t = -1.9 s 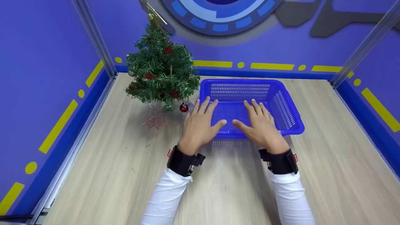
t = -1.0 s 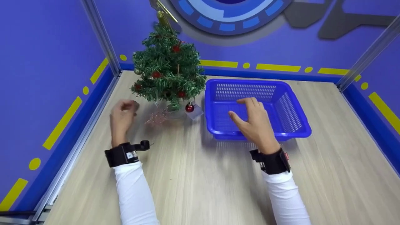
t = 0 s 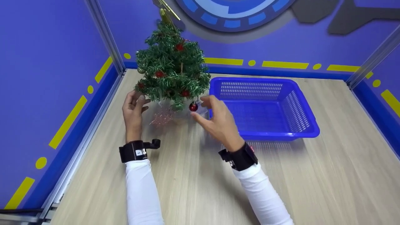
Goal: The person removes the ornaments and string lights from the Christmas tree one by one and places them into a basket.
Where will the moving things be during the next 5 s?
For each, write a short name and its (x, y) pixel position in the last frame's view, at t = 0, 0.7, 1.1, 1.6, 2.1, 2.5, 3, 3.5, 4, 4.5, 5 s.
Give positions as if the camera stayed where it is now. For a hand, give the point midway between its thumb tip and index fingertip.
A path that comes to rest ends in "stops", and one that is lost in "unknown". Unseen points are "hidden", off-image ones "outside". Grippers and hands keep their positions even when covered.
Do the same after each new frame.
shiny red ball ornament: (194, 106) (200, 102) (207, 95) (225, 94) (243, 106) (243, 121) (236, 122) (252, 125) hidden hidden hidden
left hand: (145, 97) (142, 91) (142, 90) (141, 90) (142, 89) (142, 89) (143, 88) (144, 87) (144, 88) (144, 89) (143, 95)
right hand: (199, 109) (200, 104) (207, 98) (224, 97) (242, 109) (241, 126) (235, 126) (251, 129) (252, 128) (241, 116) (235, 118)

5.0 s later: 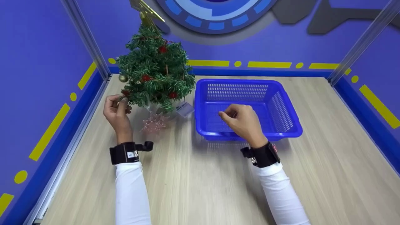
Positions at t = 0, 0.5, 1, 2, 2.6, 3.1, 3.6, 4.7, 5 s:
pink glitter star ornament: (154, 123) (154, 123) (154, 123) (163, 125) (162, 128) (171, 115) (173, 112) (140, 93) (149, 87)
left hand: (128, 100) (119, 101) (130, 100) unknown
right hand: (223, 118) (206, 123) (181, 123) (165, 126) (170, 128) (178, 117) (182, 114) (150, 94) (162, 87)

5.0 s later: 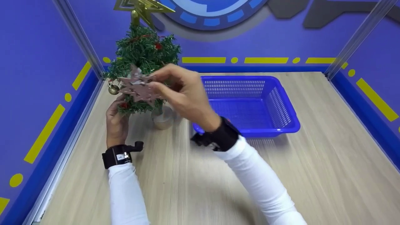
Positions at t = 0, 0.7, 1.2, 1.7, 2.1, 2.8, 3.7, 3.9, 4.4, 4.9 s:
pink glitter star ornament: (139, 88) (224, 94) (229, 116) (224, 123) stops
left hand: (131, 107) (130, 108) (132, 110) (132, 111) (128, 108) (122, 90) (128, 102) (128, 99) (126, 93) (126, 93)
right hand: (156, 86) (233, 89) (236, 110) (232, 118) (229, 121) (224, 107) (219, 103) (216, 105) (211, 111) (210, 112)

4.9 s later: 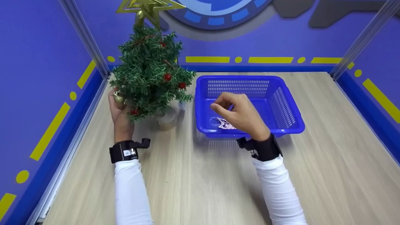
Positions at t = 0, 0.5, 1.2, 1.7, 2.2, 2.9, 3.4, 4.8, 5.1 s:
gold ball ornament: (119, 99) (119, 99) (119, 99) (119, 99) (119, 99) (119, 99) (153, 112) (188, 99) (223, 93)
left hand: (130, 94) (130, 101) (130, 96) (136, 100) (133, 103) (132, 102) (133, 102) (131, 110) (126, 104)
right hand: (215, 111) (212, 113) (206, 117) (206, 117) (201, 117) (173, 117) (160, 116) (193, 99) (226, 94)

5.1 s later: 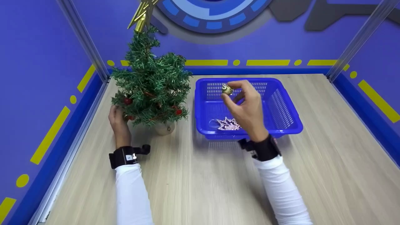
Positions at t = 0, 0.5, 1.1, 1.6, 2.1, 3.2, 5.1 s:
gold ball ornament: (227, 90) (237, 112) (239, 121) hidden hidden hidden hidden
left hand: (126, 108) (127, 107) (119, 101) (116, 100) (113, 105) (114, 95) unknown
right hand: (226, 94) (240, 114) (240, 127) (238, 124) (236, 116) (232, 116) (230, 118)

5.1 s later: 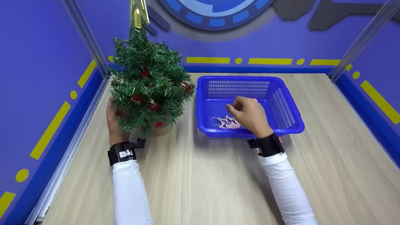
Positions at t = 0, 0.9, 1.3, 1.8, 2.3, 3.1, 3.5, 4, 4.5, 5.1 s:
matte red ball ornament: (154, 106) (154, 106) (154, 106) (154, 106) (154, 106) (150, 102) (145, 100) (129, 102) (183, 101) (211, 117)
right hand: (232, 112) (231, 112) (230, 120) (220, 118) (174, 104) (178, 100) (175, 97) (170, 100) (210, 99) (224, 119)

